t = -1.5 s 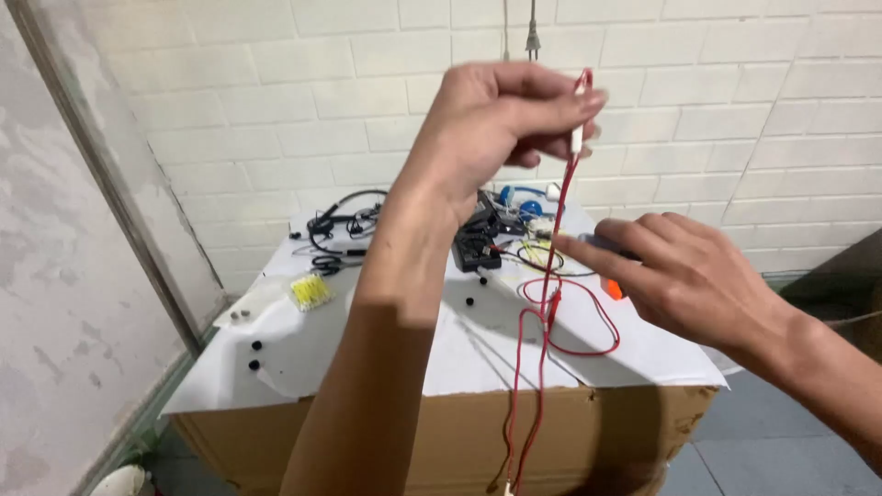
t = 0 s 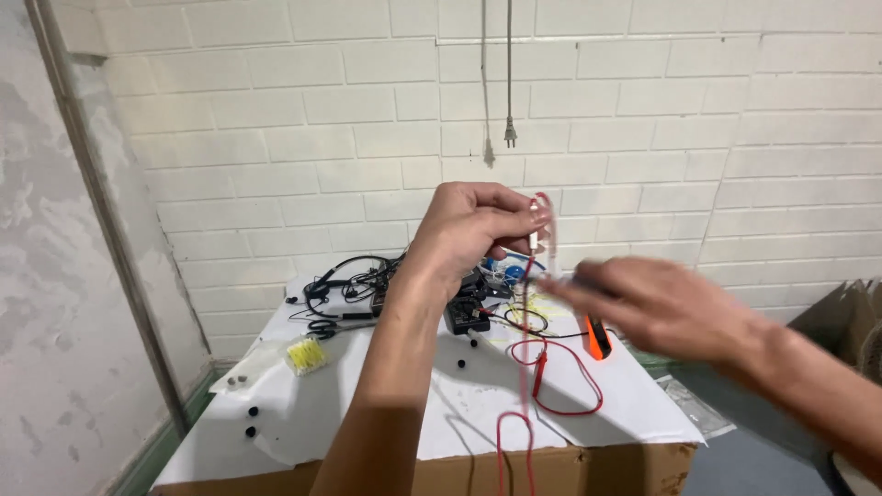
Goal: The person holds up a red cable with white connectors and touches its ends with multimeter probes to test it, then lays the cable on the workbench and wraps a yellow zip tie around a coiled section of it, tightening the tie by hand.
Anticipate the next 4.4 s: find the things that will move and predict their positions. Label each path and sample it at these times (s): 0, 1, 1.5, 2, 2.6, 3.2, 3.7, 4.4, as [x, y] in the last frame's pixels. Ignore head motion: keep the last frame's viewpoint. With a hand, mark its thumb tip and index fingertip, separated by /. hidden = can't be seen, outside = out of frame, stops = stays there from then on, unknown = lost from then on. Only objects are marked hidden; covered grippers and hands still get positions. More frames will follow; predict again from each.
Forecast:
red earphone cable with white earbuds: [525, 351] [541, 348] [523, 350] [509, 340] [525, 323] [453, 393] [450, 403] [450, 401]
small brush with light blue handle: [586, 287] [588, 339] [569, 372] [569, 298] [581, 265] [474, 335] [439, 345] [447, 360]
left hand: [546, 218]/[539, 212] [570, 199]/[559, 199] [554, 188]/[540, 191] [531, 195]/[529, 191] [538, 197]/[527, 197] [433, 314]/[432, 312] [429, 328]/[427, 321] [417, 320]/[407, 318]
right hand: [613, 297]/[547, 283] [618, 357]/[549, 329] [620, 377]/[541, 370] [594, 300]/[533, 291] [600, 271]/[546, 258] [481, 344]/[460, 338] [451, 350]/[423, 345] [450, 362]/[428, 362]

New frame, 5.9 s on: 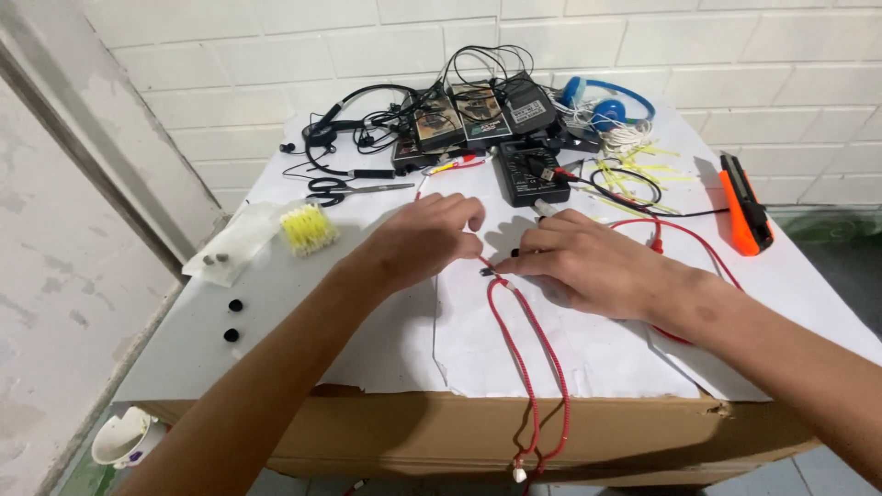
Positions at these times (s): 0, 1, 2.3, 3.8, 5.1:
red earphone cable with white earbuds: [502, 282] [498, 280] [468, 285] [475, 269] [480, 306]
small brush with light blue handle: [521, 276] [524, 277] [507, 299] [517, 288] [538, 325]
left hand: [457, 253]/[473, 250] [474, 288]/[474, 266] [457, 281]/[455, 260] [464, 229]/[454, 240] [487, 283]/[490, 279]
right hand: [534, 284]/[507, 274] [539, 289]/[511, 281] [516, 298]/[491, 296] [520, 290]/[490, 283] [550, 323]/[509, 325]

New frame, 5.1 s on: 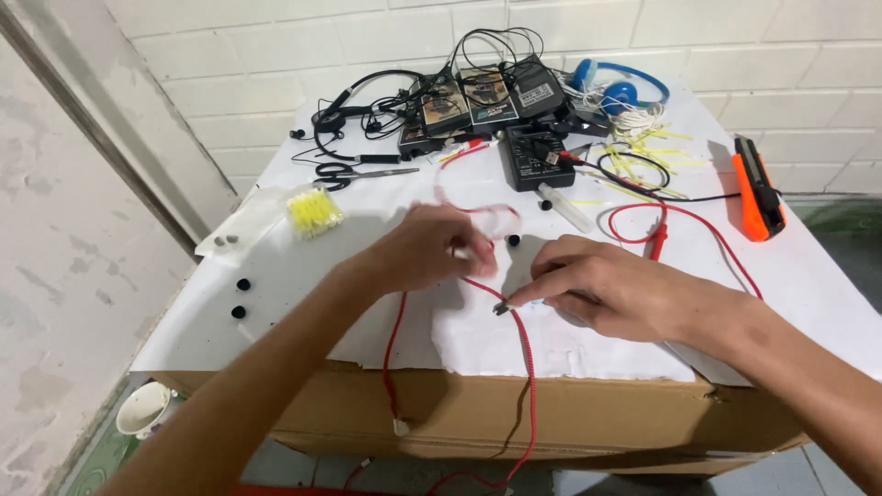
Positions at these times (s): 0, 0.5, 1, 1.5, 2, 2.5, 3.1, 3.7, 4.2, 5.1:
red earphone cable with white earbuds: [480, 285] [485, 279] [480, 269] [482, 272] [492, 278] [494, 277] [490, 267] [490, 275] [489, 266] [487, 272]
left hand: [486, 263]/[490, 259] [483, 272]/[489, 262] [473, 267]/[472, 249] [481, 266]/[474, 251] [497, 289]/[490, 278] [502, 294]/[495, 283] [482, 270]/[479, 260] [498, 289]/[496, 271] [495, 297]/[488, 278] [491, 300]/[502, 296]

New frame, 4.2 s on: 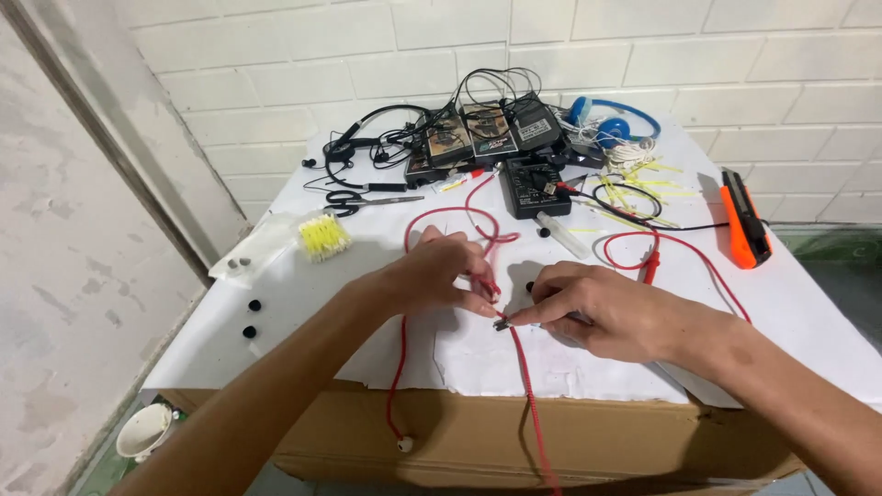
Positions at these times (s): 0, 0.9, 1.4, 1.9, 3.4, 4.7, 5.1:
red earphone cable with white earbuds: [491, 289] [487, 296] [489, 279] [472, 278] [460, 251] [470, 224] [410, 223]
small brush with light blue handle: [536, 324] [540, 326] [537, 323] [535, 318] [553, 314] [589, 293] [549, 282]
left hand: [496, 319]/[489, 301] [492, 322]/[503, 318] [499, 318]/[513, 315] [477, 297]/[493, 288] [465, 250]/[468, 238] [496, 234]/[487, 229] [415, 181]/[408, 160]
right hand: [548, 328]/[509, 327] [547, 327]/[506, 327] [549, 323]/[506, 329] [551, 316]/[499, 325] [558, 319]/[520, 314] [607, 297]/[562, 289] [546, 292]/[520, 278]

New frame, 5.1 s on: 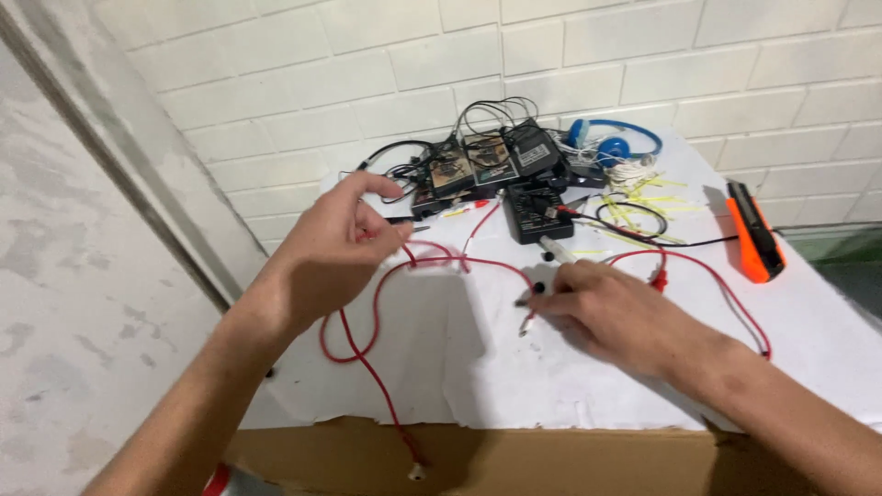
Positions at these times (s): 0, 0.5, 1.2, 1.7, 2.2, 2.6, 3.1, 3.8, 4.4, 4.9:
red earphone cable with white earbuds: [409, 259] [460, 347] [439, 340] [434, 334] [449, 319] [461, 337] [449, 331] [445, 325] [460, 333] [454, 322]
small brush with light blue handle: [551, 309] [498, 361] [471, 382] [470, 378] [480, 372] [485, 374] [490, 370] [490, 372] [501, 381] [505, 384]
left hand: [408, 222]/[403, 201] [437, 342]/[429, 344] [424, 390]/[406, 387] [420, 426]/[387, 407] [444, 337]/[444, 348] [455, 362]/[453, 364] [461, 351]/[463, 350] [462, 340]/[472, 325] [463, 354]/[456, 358] [456, 333]/[448, 337]
right hand: [549, 318]/[523, 305] [518, 378]/[473, 344] [505, 399]/[440, 362] [484, 387]/[444, 368] [485, 380]/[450, 369] [497, 375]/[456, 375] [507, 371]/[457, 370] [513, 374]/[458, 377] [524, 376]/[469, 385] [534, 377]/[470, 389]

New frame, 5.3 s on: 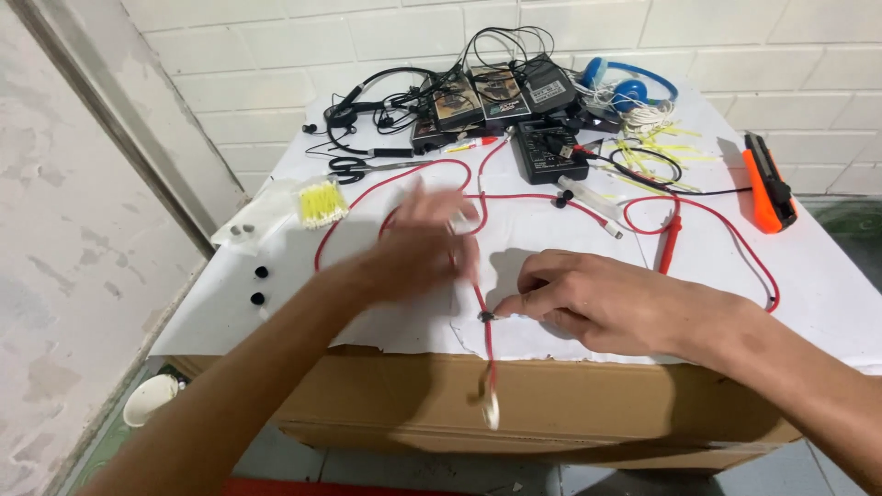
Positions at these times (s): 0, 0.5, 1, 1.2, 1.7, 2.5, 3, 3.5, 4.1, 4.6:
red earphone cable with white earbuds: [466, 255] [467, 261] [473, 265] [465, 273] [459, 282] [476, 275] [481, 197] [558, 158] [585, 208] [533, 273]
small brush with light blue handle: [522, 314] [524, 315] [522, 313] [523, 314] [525, 314] [528, 309] [629, 146] [723, 67] outside [860, 89]
left hand: [467, 267]/[469, 289] [474, 260]/[460, 257] [473, 289]/[468, 299] [469, 283]/[460, 292] [477, 306]/[479, 301] [480, 287]/[480, 287] [512, 131]/[501, 145] [733, 23]/outside [513, 219]/[513, 204] [458, 237]/[472, 238]
right hand: [562, 308]/[485, 322] [549, 308]/[481, 326] [560, 306]/[489, 318] [556, 307]/[486, 320] [545, 318]/[501, 317] [546, 317]/[508, 318] [643, 156]/[599, 122] [672, 82]/[643, 71] outside [823, 144]/[755, 97]

